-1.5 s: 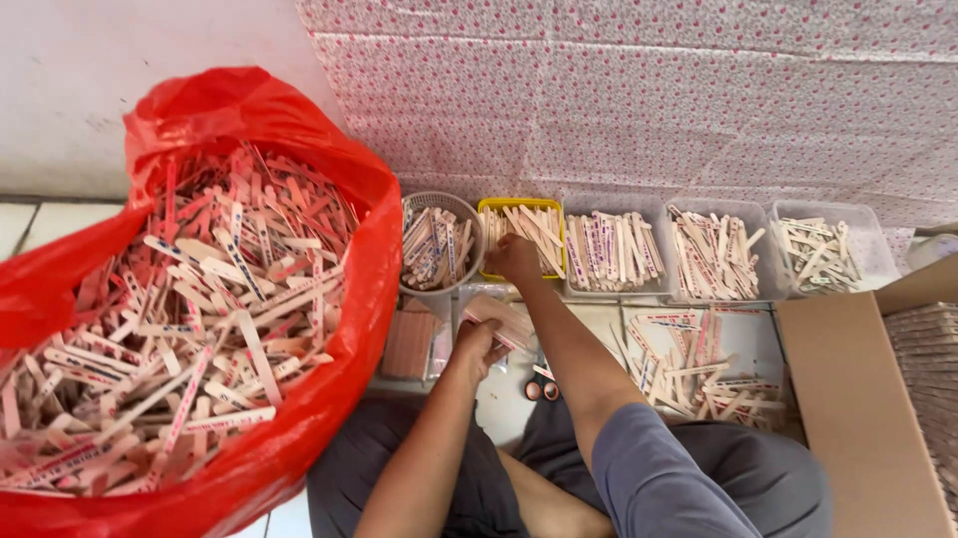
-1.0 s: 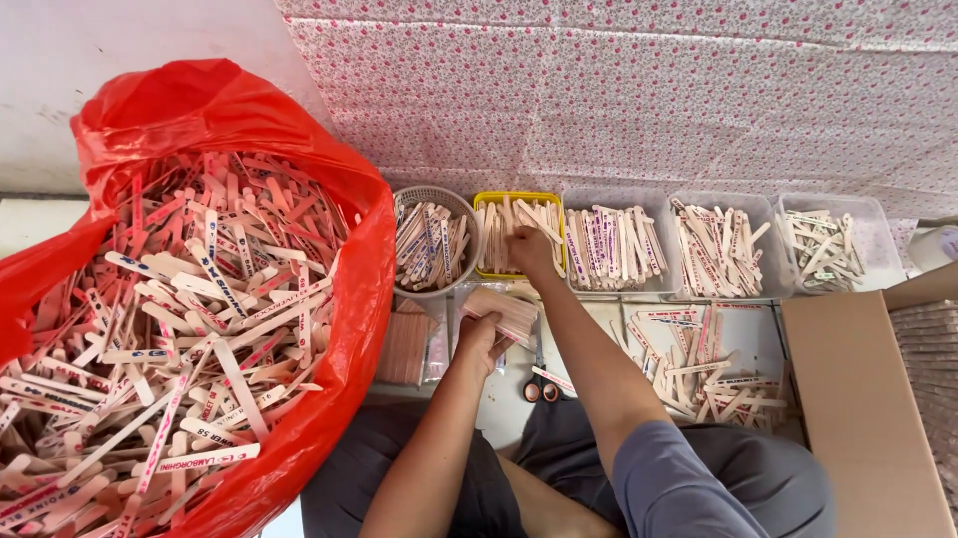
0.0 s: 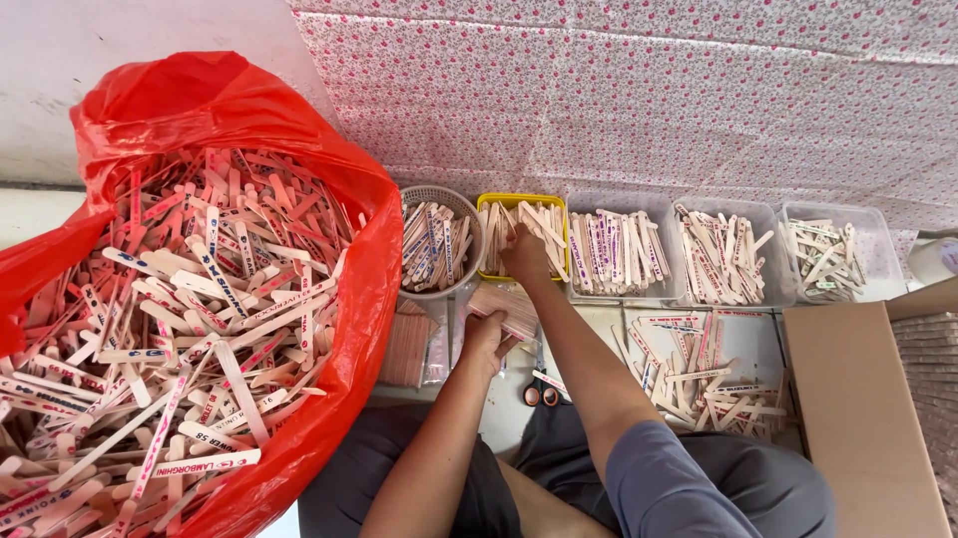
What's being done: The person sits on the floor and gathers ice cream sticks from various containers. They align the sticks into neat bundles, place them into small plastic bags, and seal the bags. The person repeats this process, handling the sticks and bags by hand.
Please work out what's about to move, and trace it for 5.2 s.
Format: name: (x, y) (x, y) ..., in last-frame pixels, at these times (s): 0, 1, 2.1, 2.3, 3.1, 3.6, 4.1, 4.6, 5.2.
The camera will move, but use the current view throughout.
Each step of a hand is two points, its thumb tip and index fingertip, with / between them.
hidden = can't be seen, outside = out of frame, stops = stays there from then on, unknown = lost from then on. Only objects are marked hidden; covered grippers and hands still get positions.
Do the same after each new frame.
clear plastic bag of ice cream sticks: (503, 311) (516, 308) (536, 304) stops
few wooden ice cream sticks: (510, 223) (576, 309) (592, 345) (593, 341) (616, 340) (590, 347) (602, 337) (604, 332) (633, 334)
left hand: (508, 309)/(491, 309) (519, 323)/(500, 303) (560, 328)/(525, 293) (557, 320)/(526, 292) (567, 327)/(527, 293) (571, 335)/(537, 304) (575, 338)/(537, 302) (557, 320)/(528, 301) (564, 320)/(524, 303)
right hand: (505, 247)/(508, 241) (586, 310)/(587, 310) (595, 356)/(592, 350) (599, 353)/(596, 346) (618, 348)/(616, 340) (583, 351)/(581, 342) (595, 347)/(590, 345) (617, 340)/(609, 336) (620, 333)/(620, 332)

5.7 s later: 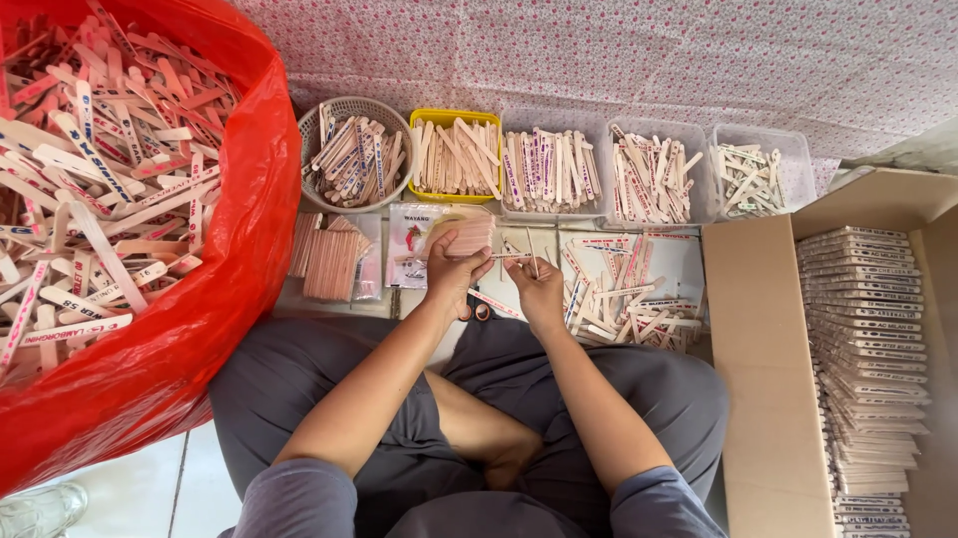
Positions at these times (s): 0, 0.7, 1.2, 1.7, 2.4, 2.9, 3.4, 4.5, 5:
clear plastic bag of ice cream sticks: (464, 235) (468, 237) (484, 239) (485, 247) (493, 233) (484, 229) (486, 229) (477, 254) (478, 256)
left hand: (488, 248)/(452, 232) (485, 248)/(452, 234) (501, 258)/(482, 236) (494, 262)/(497, 252) (506, 267)/(502, 234) (491, 265)/(485, 232) (496, 270)/(487, 233) (477, 254)/(483, 251) (480, 258)/(481, 255)
right hand: (506, 262)/(509, 262) (526, 252)/(523, 249) (499, 269)/(513, 261) (502, 274)/(519, 249) (515, 265)/(515, 264) (499, 262)/(496, 271) (526, 260)/(521, 263) (553, 267)/(550, 270) (540, 269)/(535, 258)

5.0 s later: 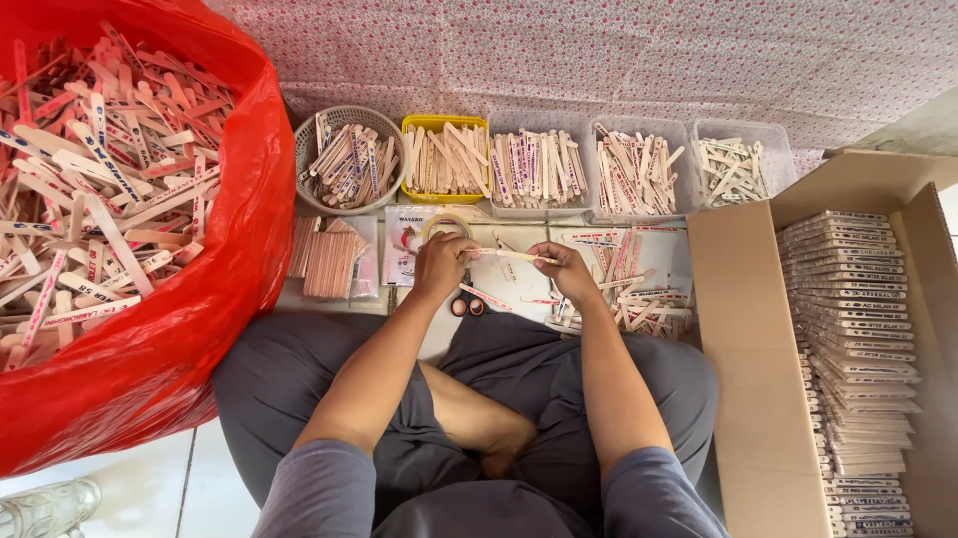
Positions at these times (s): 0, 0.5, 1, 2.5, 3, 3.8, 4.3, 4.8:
clear plastic bag of ice cream sticks: (474, 253) (477, 259) (487, 266) (497, 257) (497, 261) stops
few wooden ice cream sticks: (519, 256) (516, 260) (515, 262) (519, 255) (524, 255) (544, 236) (539, 245) (531, 255)
left hand: (476, 255)/(477, 252) (483, 262)/(486, 254) (500, 266)/(500, 259) (506, 258)/(500, 251) (508, 263)/(503, 259) (505, 266)/(505, 253) stops
right hand: (534, 263)/(529, 253) (536, 262)/(531, 257) (532, 265)/(527, 259) (529, 258)/(527, 250) (525, 259)/(526, 246) (559, 242)/(551, 242) (536, 244)/(535, 250) (527, 254)/(534, 255)

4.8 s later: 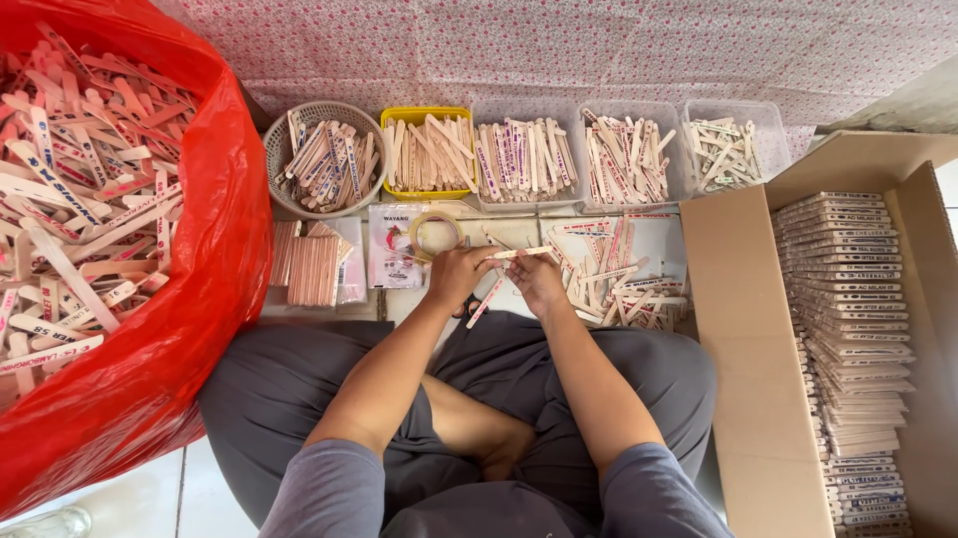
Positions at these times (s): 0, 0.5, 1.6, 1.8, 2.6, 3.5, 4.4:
left hand: (499, 262)/(499, 248) (501, 262)/(505, 256) (507, 263)/(504, 249) (501, 262)/(505, 250) (487, 259)/(498, 239) (474, 249)/(467, 231) (477, 242)/(474, 243)
right hand: (519, 251)/(526, 252) (521, 253)/(526, 254) (508, 251)/(537, 239) (512, 249)/(539, 240) (492, 254)/(489, 262) (495, 256)/(491, 252) (510, 246)/(500, 243)

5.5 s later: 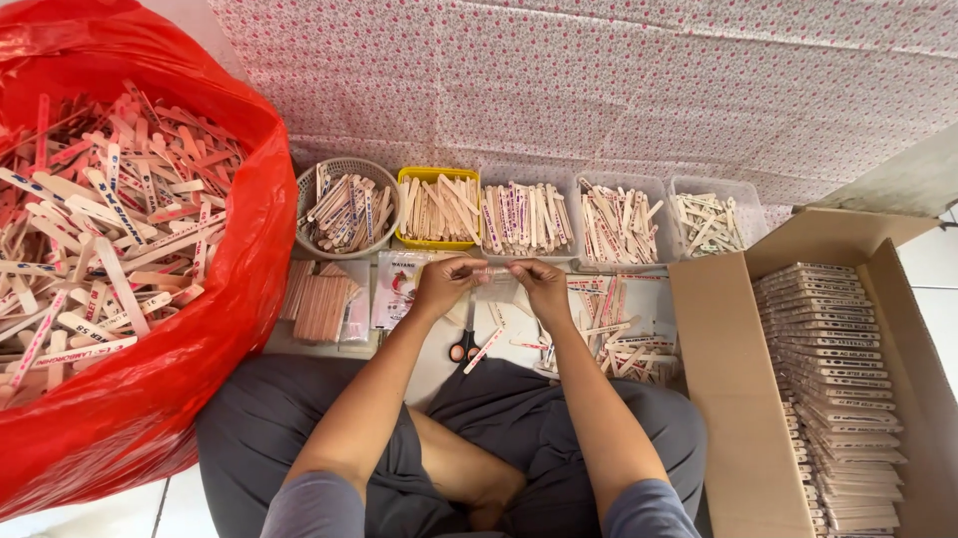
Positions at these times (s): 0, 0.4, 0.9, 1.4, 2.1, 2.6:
clear plastic bag of ice cream sticks: (495, 278) (498, 291) (486, 281) (454, 275) (429, 268) (434, 268)
left hand: (489, 277)/(486, 262) (492, 286)/(493, 284) (475, 276)/(474, 288) (461, 260)/(447, 261) (445, 248)/(426, 257) (445, 248)/(427, 255)
right hand: (510, 264)/(506, 260) (503, 285)/(504, 282) (522, 286)/(522, 288) (516, 309)/(517, 298) (482, 319)/(478, 315) (478, 315)/(476, 308)

